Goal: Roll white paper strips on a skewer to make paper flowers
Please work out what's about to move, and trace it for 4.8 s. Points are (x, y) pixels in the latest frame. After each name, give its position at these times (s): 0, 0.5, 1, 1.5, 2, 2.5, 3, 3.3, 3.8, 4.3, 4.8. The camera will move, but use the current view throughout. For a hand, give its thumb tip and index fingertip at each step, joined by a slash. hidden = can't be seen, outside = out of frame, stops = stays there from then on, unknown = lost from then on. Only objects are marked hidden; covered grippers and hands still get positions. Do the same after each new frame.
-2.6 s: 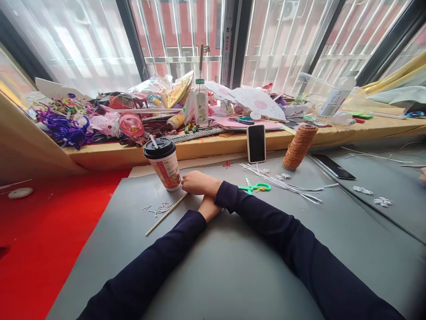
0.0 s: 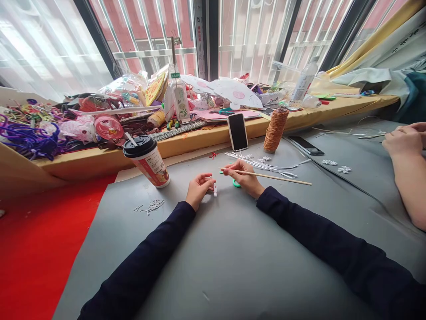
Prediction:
wooden skewer: (266, 176) (261, 175) (258, 174) (257, 202) (260, 200) (259, 199) (269, 192) (259, 195) (259, 179) (262, 185) (265, 193)
small white paper strip flower: (215, 188) (215, 192) (211, 191) (208, 193) (206, 191) (207, 192) (208, 193) (208, 191) (207, 189) (208, 193) (206, 195)
left hand: (215, 181)/(213, 176) (217, 182)/(214, 178) (217, 180)/(215, 180) (216, 180)/(216, 183) (216, 180)/(216, 183) (217, 181)/(216, 185) (218, 183)/(216, 185) (216, 179)/(216, 180) (215, 177)/(217, 178) (217, 181)/(218, 183) (216, 186)/(217, 187)
right hand: (228, 171)/(233, 171) (224, 177)/(229, 177) (224, 177)/(228, 177) (222, 186)/(223, 187) (229, 186)/(229, 188) (226, 188)/(224, 189) (235, 171)/(234, 170) (222, 185)/(224, 184) (225, 177)/(229, 177) (225, 180)/(228, 180) (226, 188)/(231, 187)

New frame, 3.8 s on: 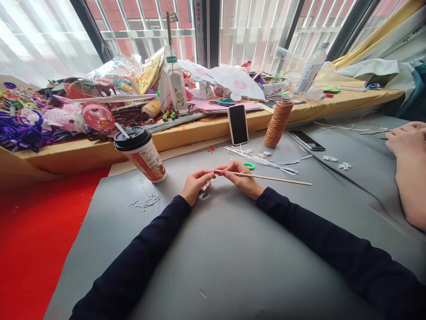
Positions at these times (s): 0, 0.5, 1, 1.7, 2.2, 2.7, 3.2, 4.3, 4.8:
wooden skewer: (262, 177) (266, 183) (268, 192) (263, 177) (258, 166) (258, 167) (257, 162) (253, 166) (249, 171)
small white paper strip flower: (206, 186) (206, 189) (205, 192) (209, 190) (216, 194) (217, 196) (217, 193) (218, 200) (215, 195)
left hand: (214, 173)/(216, 174) (216, 177)/(217, 179) (215, 182)/(215, 183) (214, 177)/(215, 184) (215, 182)/(216, 187) (215, 183)/(217, 187) (217, 184)/(217, 188) (216, 187)/(216, 192) (213, 186)/(213, 191)
right hand: (224, 173)/(229, 173) (224, 176)/(228, 176) (225, 184)/(230, 183) (226, 183)/(232, 177) (226, 182)/(233, 176) (226, 183)/(232, 177) (226, 181)/(229, 176) (228, 183)/(221, 182) (226, 183)/(224, 180)

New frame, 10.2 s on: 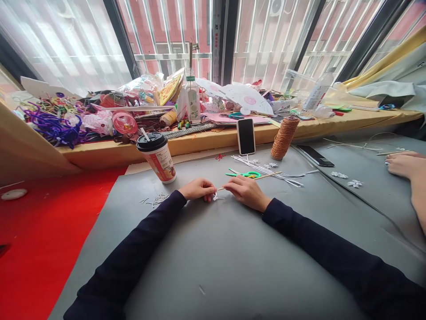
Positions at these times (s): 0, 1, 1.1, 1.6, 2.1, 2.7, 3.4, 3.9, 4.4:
left hand: (219, 191)/(216, 197) (220, 187)/(219, 193) (220, 185)/(220, 191) (220, 184)/(218, 193) (218, 185)/(218, 193) (218, 186)/(217, 193) (218, 182)/(215, 193) (215, 181)/(214, 189) (215, 180)/(215, 189)

